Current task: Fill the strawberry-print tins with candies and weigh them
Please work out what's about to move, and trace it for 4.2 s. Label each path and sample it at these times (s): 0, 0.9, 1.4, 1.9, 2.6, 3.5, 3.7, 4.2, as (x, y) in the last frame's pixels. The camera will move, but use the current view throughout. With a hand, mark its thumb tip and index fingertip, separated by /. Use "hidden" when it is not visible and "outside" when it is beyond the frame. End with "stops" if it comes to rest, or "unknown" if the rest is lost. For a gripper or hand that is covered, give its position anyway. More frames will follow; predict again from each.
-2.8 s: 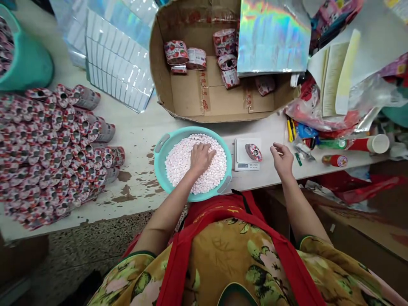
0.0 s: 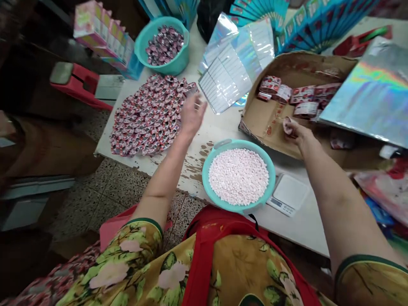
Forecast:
strawberry-print tin: (193, 93) (191, 115) stops
strawberry-print tin: hidden (268, 188) (247, 181) (247, 178) (248, 179) (257, 185) (255, 183) (302, 185)
left hand: (209, 112)/(205, 104) (248, 166)/(243, 169) (250, 164)/(245, 165) (249, 160)/(241, 157) (251, 159)/(244, 159) (246, 157)/(242, 159) (250, 174)/(249, 168) (242, 163)/(237, 155)

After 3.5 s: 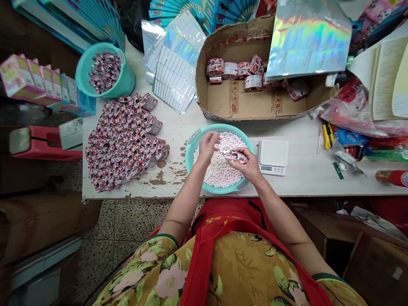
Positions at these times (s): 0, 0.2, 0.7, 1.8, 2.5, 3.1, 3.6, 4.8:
strawberry-print tin: (237, 156) (235, 156) (280, 148) (275, 146) stops
strawberry-print tin: (253, 82) (253, 82) (253, 82) (244, 105) (220, 161) (223, 158) (227, 158) (266, 183)
left hand: (218, 132)/(217, 136) (228, 148)/(228, 144) (224, 143)/(219, 138) unknown
right hand: (229, 161)/(232, 151) (230, 160)/(232, 152) (277, 151)/(282, 146) (242, 104)/(242, 101) (219, 165)/(217, 158) (219, 163)/(220, 154) (221, 164)/(222, 156) (259, 188)/(257, 177)

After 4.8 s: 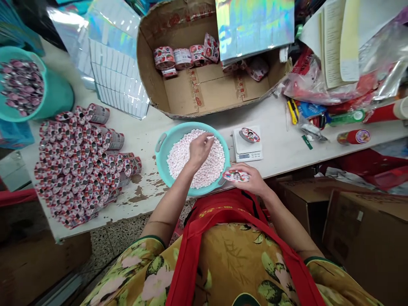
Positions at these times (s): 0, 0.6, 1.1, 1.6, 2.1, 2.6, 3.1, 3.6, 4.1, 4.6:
strawberry-print tin: (249, 135) (177, 125) (141, 154) (141, 158) stops
strawberry-print tin: (237, 176) (253, 134) stops
strawberry-print tin: (164, 58) (164, 58) (164, 58) (176, 59) (218, 141) (196, 161) (196, 155) stops
left hand: (214, 141)/(214, 136) (183, 130)/(171, 121) (140, 153)/(133, 150) (202, 144)/(198, 143) (182, 143)/(188, 146) (171, 144)/(178, 151) (166, 136)/(178, 146) (169, 134)/(183, 143) (176, 134)/(187, 143) (160, 132)/(175, 140)
right hand: (231, 182)/(228, 171) (250, 136)/(256, 129) (168, 51)/(176, 35) (169, 66)/(175, 55) (214, 144)/(219, 131) (193, 167)/(190, 158) (194, 162)/(192, 152) (194, 161)/(192, 150) (196, 161)/(194, 152) (193, 164)/(193, 150)

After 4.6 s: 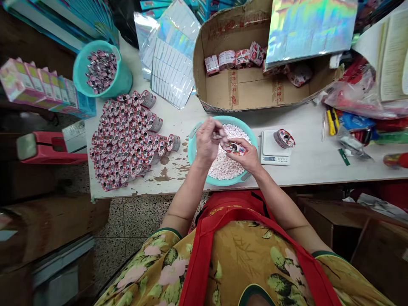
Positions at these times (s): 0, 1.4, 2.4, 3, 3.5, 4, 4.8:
strawberry-print tin: (284, 139) (290, 141) (174, 163) (168, 158) stops
strawberry-print tin: (233, 147) (327, 162) (281, 136) stops
strawberry-print tin: (242, 59) (242, 59) (242, 59) (236, 69) (259, 108) (232, 150) (227, 147)
left hand: (212, 116)/(221, 127) (287, 135)/(290, 138) (175, 164)/(174, 166) (215, 151)/(212, 148) (233, 144)/(230, 144) (214, 132)/(216, 135) (213, 121)/(215, 134)
right hand: (227, 153)/(229, 141) (319, 160)/(329, 156) (271, 108)/(277, 96) (233, 54)/(236, 63) (251, 117)/(255, 102) (228, 156)/(227, 147) (224, 152)/(224, 147)

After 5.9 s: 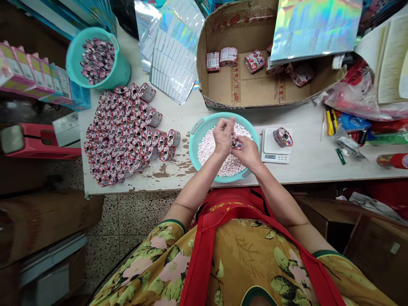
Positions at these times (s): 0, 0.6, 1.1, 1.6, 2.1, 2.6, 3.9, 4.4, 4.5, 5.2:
strawberry-print tin: (282, 137) (282, 137) (282, 137) (282, 137) (282, 137) (282, 137) (177, 159) (173, 155) stops
strawberry-print tin: (236, 144) (245, 146) (246, 144) (299, 152) (327, 163) (326, 162) (283, 136) stops
strawberry-print tin: (254, 61) (254, 61) (254, 61) (254, 61) (254, 61) (254, 61) (254, 61) (247, 67) (247, 73) (247, 138)
left hand: (234, 114)/(231, 128) (219, 130)/(220, 135) (240, 140)/(235, 140) (253, 133)/(248, 134) (287, 144)/(287, 138) (288, 116)/(277, 126) (175, 159)/(173, 163) (226, 138)/(224, 134) (238, 134)/(235, 129) (217, 131)/(217, 134)
right hand: (232, 148)/(231, 142) (235, 150)/(237, 139) (238, 148)/(239, 137) (287, 154)/(293, 146) (316, 162)/(323, 160) (316, 160)/(324, 156) (264, 76)/(269, 64) (245, 56)/(255, 57) unknown

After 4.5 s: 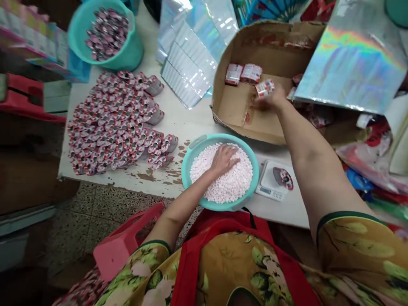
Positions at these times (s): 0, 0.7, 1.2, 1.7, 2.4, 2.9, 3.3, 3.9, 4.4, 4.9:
strawberry-print tin: (283, 178) (283, 178) (283, 178) (283, 178) (283, 178) (283, 178) (283, 178) (283, 178) (280, 170) (179, 125)
strawberry-print tin: (265, 98) (246, 175) (226, 177) (228, 173) (232, 172) (234, 173) (240, 175) (249, 191) (292, 193) (282, 174)
left hand: (238, 161)/(237, 153) (216, 158)/(216, 160) (219, 156)/(217, 161) (228, 155)/(223, 157) (236, 152)/(230, 158) (242, 149)/(233, 156) unknown

